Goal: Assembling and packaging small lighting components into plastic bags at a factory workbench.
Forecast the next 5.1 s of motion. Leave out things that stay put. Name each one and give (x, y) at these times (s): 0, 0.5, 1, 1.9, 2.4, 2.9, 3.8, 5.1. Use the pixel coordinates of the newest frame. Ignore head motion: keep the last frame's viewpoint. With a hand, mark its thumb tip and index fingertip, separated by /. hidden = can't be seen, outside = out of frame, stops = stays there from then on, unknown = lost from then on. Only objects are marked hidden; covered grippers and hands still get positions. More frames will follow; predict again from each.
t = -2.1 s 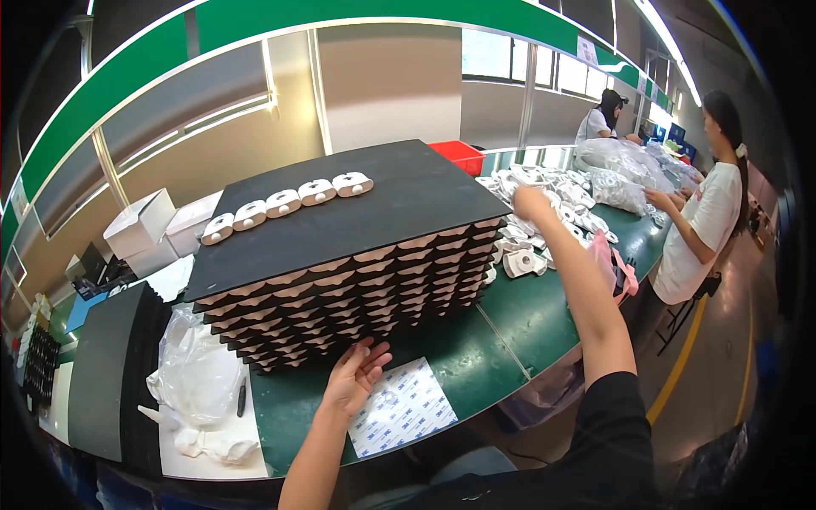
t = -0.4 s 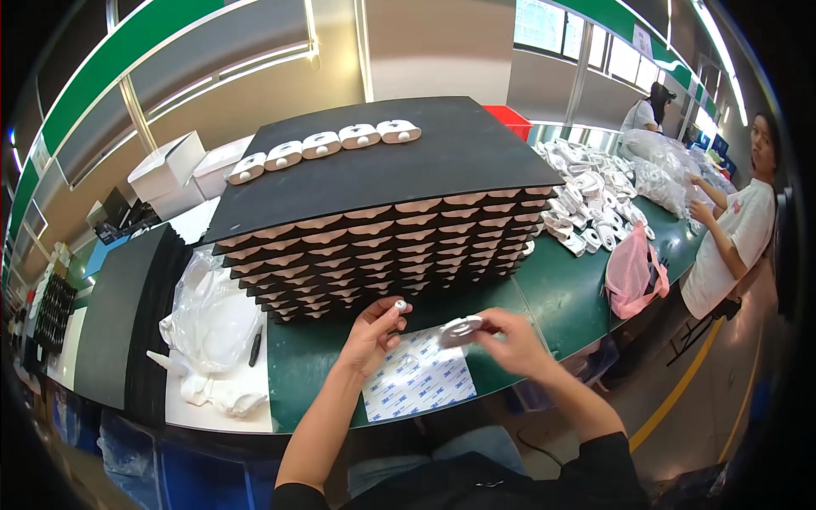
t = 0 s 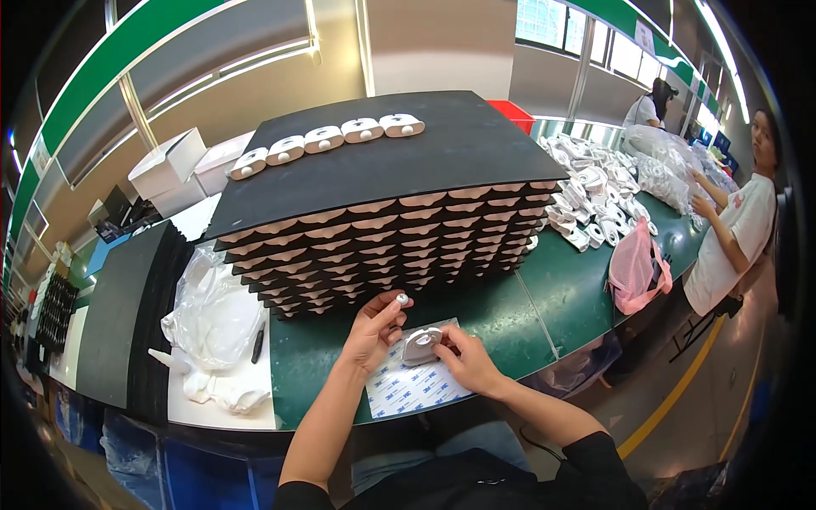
white oval plastic light housing: (422, 346) (418, 358) (464, 311) (434, 322) (436, 119) (438, 123) (438, 123) hidden
small white dome cap: (402, 300) (403, 301) (428, 322) hidden hidden hidden hidden hidden
empty clear plastic bag: (213, 312) (213, 312) (213, 312) (213, 312) (213, 312) (213, 312) (641, 309) (588, 421)
left hand: (399, 305)/(401, 296) (400, 307)/(403, 296) (428, 329)/(428, 317) (429, 343)/(414, 335) (409, 311)/(407, 306) (205, 331)/(171, 306) (562, 409)/(600, 408) (542, 394)/(550, 381)
right hand: (438, 348)/(435, 339) (436, 357)/(432, 346) (467, 315)/(459, 308) (455, 317)/(451, 308) (448, 101)/(452, 110) (569, 238)/(555, 225) (659, 417)/(674, 304) (537, 424)/(539, 426)

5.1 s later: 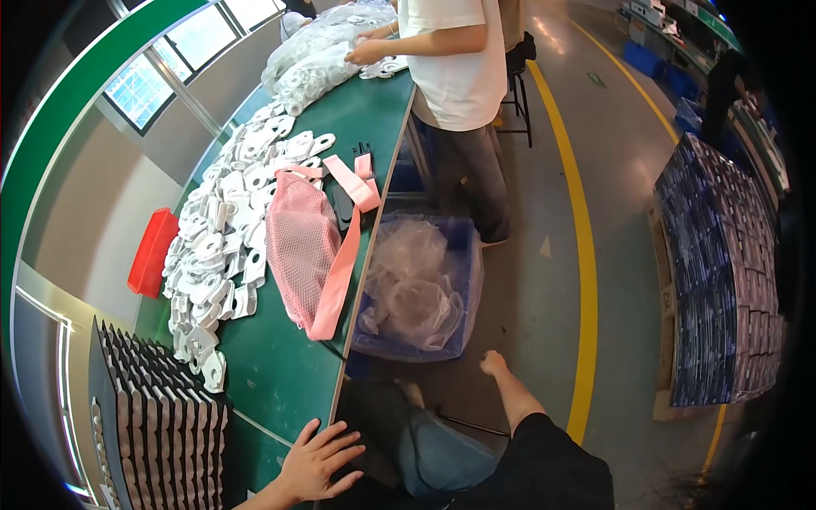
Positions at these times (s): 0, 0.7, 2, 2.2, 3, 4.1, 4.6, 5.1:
blue bin with plastic liner: (418, 288) (420, 283) (468, 337) (465, 342) (468, 344) (470, 352) stops
left hand: (363, 475)/(363, 450) (350, 484)/(361, 463) (358, 468)/(361, 455) (357, 470)/(361, 457) (357, 465)/(358, 454) (356, 462)/(358, 452) stops
right hand: (480, 362)/(485, 357) (460, 345)/(472, 339) (515, 406)/(529, 397) (518, 412)/(532, 402) (500, 424)/(500, 421) (503, 434)/(504, 430) (500, 427)/(503, 423) (499, 426)/(500, 423)

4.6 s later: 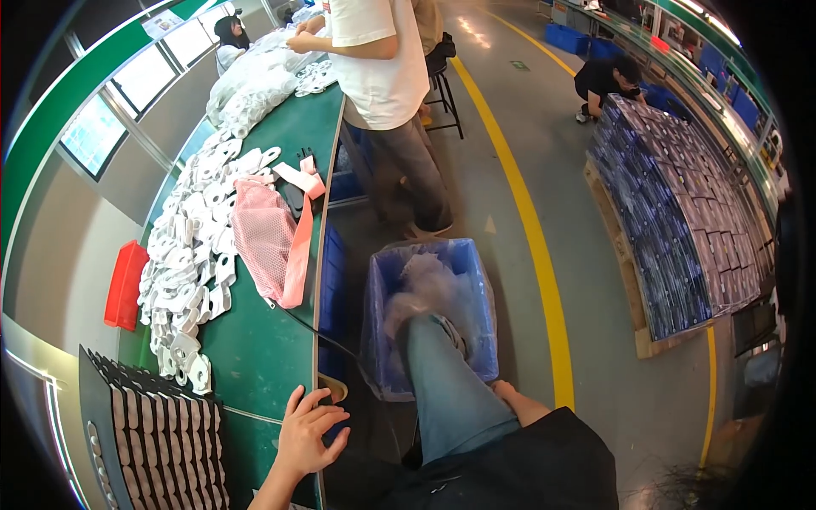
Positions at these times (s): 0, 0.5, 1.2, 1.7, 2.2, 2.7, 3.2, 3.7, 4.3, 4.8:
empty clear plastic bag: (457, 334) (457, 334) (457, 334) (448, 354) (434, 317) (483, 265) stops
blue bin with plastic liner: (431, 319) (429, 317) (433, 309) (433, 309) (433, 309) (428, 307) (451, 286) (462, 289) (483, 317) (465, 285)
left hand: (347, 431)/(346, 421) (344, 428)/(345, 418) (338, 433)/(340, 419) (337, 434)/(339, 422) (336, 434)/(338, 425) (341, 432)/(343, 423) (344, 437)/(345, 427) (345, 443)/(349, 428) (346, 449)/(349, 432) (348, 427)/(297, 381)
right hand: (488, 396)/(490, 392) (485, 395)/(486, 392) (473, 390)/(475, 393) (476, 355)/(481, 354) (458, 353)/(468, 345) (466, 386)/(470, 381) (476, 375)/(480, 365) (460, 356)/(474, 363) (533, 335)/(540, 325) (413, 294)/(409, 292)

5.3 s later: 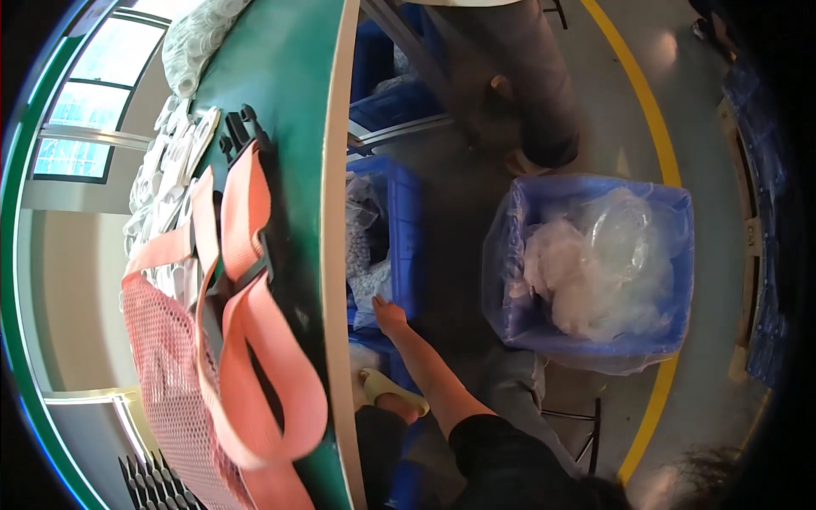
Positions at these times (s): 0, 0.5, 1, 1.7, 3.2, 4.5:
left hand: outside outside/(322, 502) (347, 492)/(336, 487) outside outside unknown
right hand: (381, 311)/(374, 300) (376, 316)/(373, 308) (358, 324)/(361, 321) (304, 310)/(308, 310) unknown

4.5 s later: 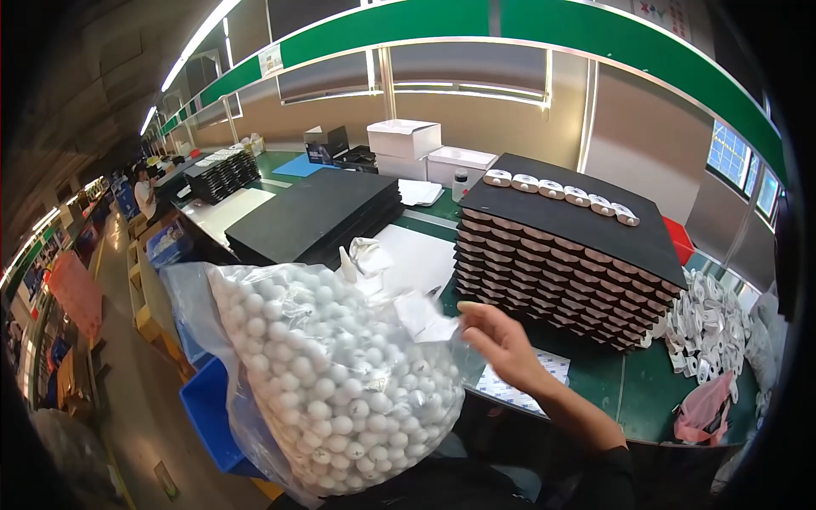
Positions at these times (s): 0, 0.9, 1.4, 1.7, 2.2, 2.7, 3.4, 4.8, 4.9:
clear bag of white dome caps: (334, 376) (308, 262) (352, 171) (375, 160) (404, 240) (397, 222) (391, 223) (395, 238) (394, 240)
black utility knife: (420, 297) (420, 297) (420, 297) (420, 297) (420, 297) (420, 297) (420, 297) (413, 312) (421, 304)
left hand: (288, 359)/(309, 324) (243, 228)/(231, 220) (310, 101)/(283, 108) (381, 120)/(364, 116) (387, 206)/(361, 198) (356, 127)/(357, 128) (330, 148)/(321, 142) (419, 164)/(425, 159) (420, 162)/(422, 157)
right hand: (470, 333)/(464, 313) (433, 291)/(423, 268) (370, 44)/(370, 46) (394, 65)/(398, 70) (413, 136)/(414, 137) (429, 113)/(429, 117) (423, 129)/(416, 128) (418, 307)/(420, 302) (412, 312)/(417, 308)

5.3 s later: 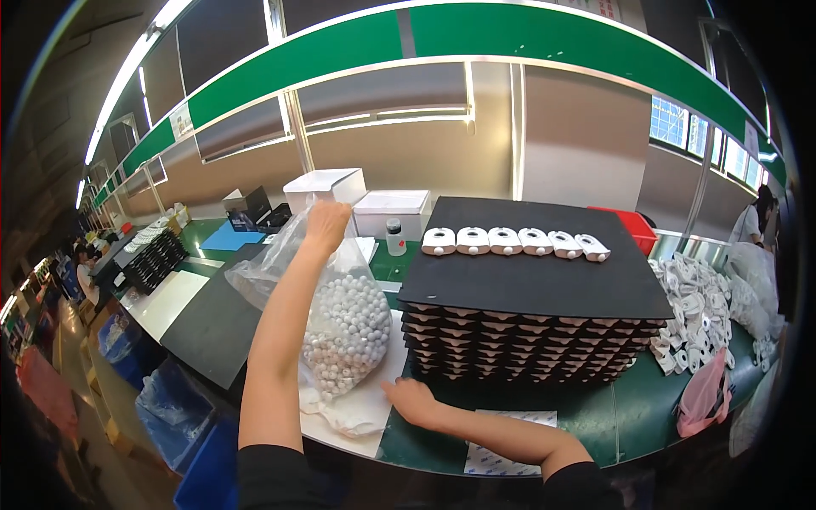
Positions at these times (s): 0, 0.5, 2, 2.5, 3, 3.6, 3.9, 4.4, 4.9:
black utility knife: (390, 390) (373, 344) (287, 354) (287, 354) (287, 354) hidden hidden hidden hidden
left hand: (342, 222)/(338, 224) (324, 246)/(316, 240) (325, 234)/(323, 237) (325, 237)/(324, 237) (326, 237)/(323, 236) (312, 236)/(307, 237) (312, 267)/(301, 254) (313, 256)/(306, 253) (313, 255)/(299, 253)
right hand: (389, 398)/(390, 391) (385, 355)/(386, 348) (346, 252)/(344, 255) (337, 259)/(341, 259) (344, 246)/(345, 247) (347, 253)/(354, 261) (334, 254)/(341, 264) (323, 266)/(327, 266) (331, 260)/(335, 261)

